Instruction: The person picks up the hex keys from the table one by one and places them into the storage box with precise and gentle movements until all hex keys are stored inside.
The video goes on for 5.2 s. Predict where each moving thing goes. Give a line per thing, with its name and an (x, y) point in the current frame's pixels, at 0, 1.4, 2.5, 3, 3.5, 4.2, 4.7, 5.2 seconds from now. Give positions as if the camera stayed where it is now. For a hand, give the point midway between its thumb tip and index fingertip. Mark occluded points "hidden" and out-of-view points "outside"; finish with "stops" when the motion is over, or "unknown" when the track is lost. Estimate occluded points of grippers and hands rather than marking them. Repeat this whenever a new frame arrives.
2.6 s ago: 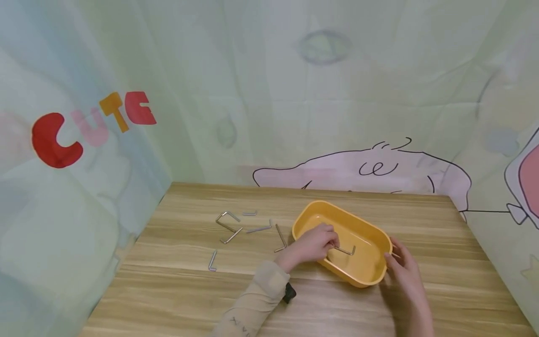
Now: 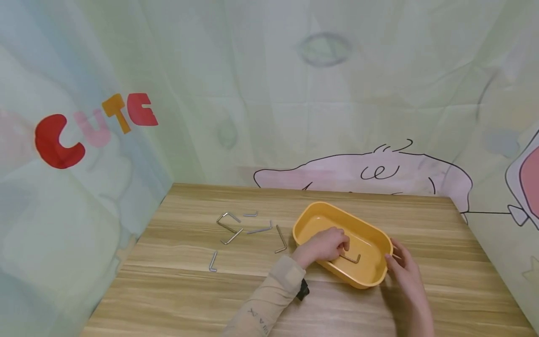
left hand: (332, 248) (323, 249) (302, 250) (289, 245) (282, 244) (268, 234) (260, 229) (255, 229)

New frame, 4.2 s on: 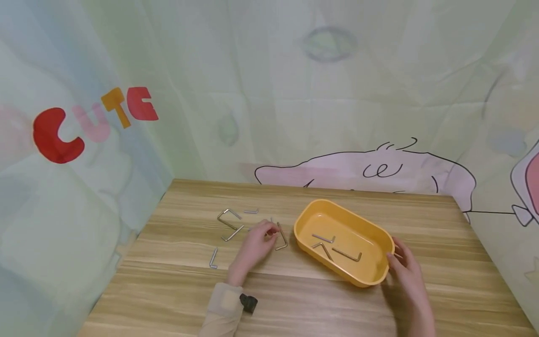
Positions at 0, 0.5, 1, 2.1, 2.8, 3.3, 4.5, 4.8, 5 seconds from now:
left hand: (269, 232) (261, 227) (256, 226) (252, 227) (251, 226) (251, 227) (255, 225) (258, 223) (260, 222)

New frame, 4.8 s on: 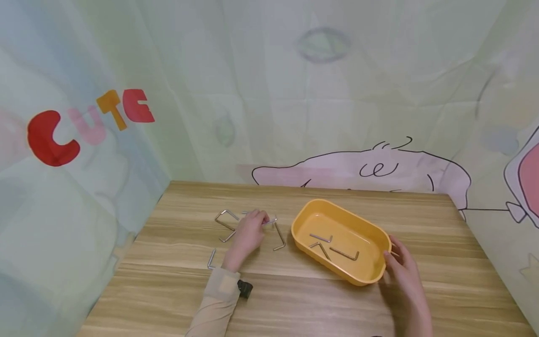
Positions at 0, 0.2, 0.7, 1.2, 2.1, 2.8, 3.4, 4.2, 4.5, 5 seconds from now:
silver hex key: (266, 223) (269, 221) (278, 221) (293, 223) (326, 238) (338, 248) (346, 257) (352, 262) stops
left hand: (255, 224) (257, 223) (267, 221) (280, 224) (309, 237) (318, 247) (330, 254) (336, 258) (339, 259) (341, 258)

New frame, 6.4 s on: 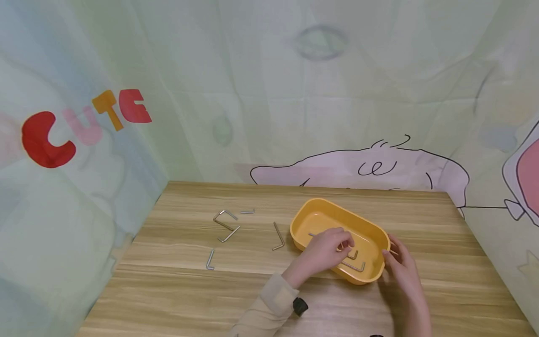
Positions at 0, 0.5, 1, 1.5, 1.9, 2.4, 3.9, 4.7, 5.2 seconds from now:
left hand: (340, 247) (333, 252) (320, 251) (304, 247) (293, 246) (282, 243) (269, 231) (265, 231) (263, 233)

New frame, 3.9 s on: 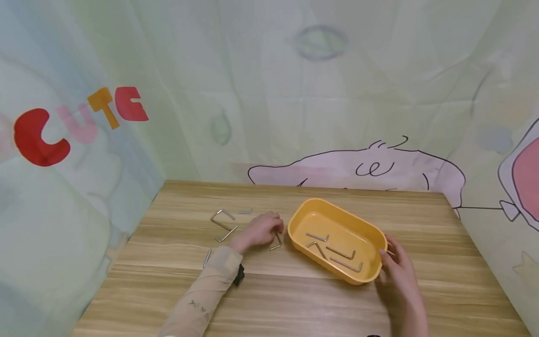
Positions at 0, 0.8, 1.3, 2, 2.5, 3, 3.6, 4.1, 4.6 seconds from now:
dark steel hex key: (277, 235) (279, 236) (277, 235) (275, 238) (275, 239) (277, 240) (280, 245) (287, 246) (303, 252)
left hand: (267, 231) (262, 231) (261, 233) (259, 235) (261, 235) (262, 237) (265, 240) (271, 242) (286, 247)

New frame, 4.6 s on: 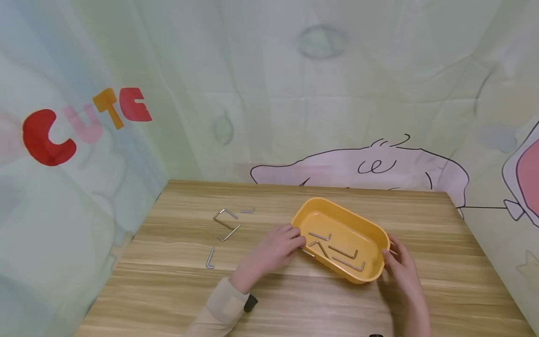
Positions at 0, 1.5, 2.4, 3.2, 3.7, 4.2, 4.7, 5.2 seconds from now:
dark steel hex key: (306, 251) (344, 246) (343, 242) stops
left hand: (289, 246) (323, 240) (322, 238) (323, 237) (321, 237) (316, 237) (311, 240) (308, 242)

